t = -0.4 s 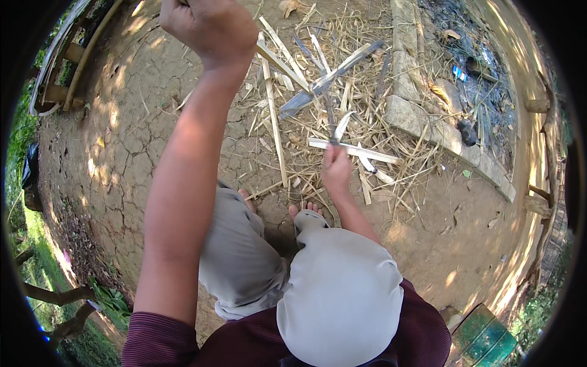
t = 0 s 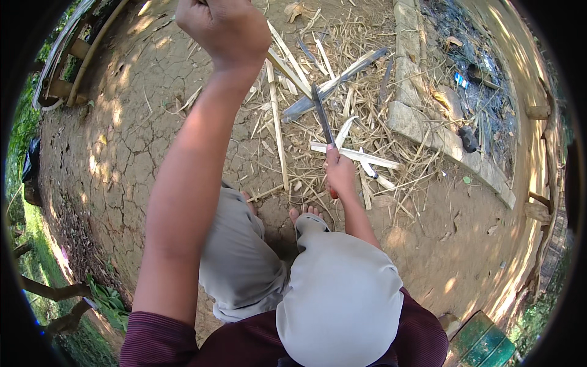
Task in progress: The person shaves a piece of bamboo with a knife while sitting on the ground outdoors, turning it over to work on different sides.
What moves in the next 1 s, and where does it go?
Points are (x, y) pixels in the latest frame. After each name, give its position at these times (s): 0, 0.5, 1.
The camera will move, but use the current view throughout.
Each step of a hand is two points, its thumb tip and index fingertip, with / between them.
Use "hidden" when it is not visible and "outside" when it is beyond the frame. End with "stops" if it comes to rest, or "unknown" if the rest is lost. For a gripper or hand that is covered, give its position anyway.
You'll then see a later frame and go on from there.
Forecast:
long-bladed knife: (326, 128) (323, 129) (347, 93)
right hand: (330, 147)/(331, 164) (320, 146)/(323, 160) (334, 141)/(335, 150)

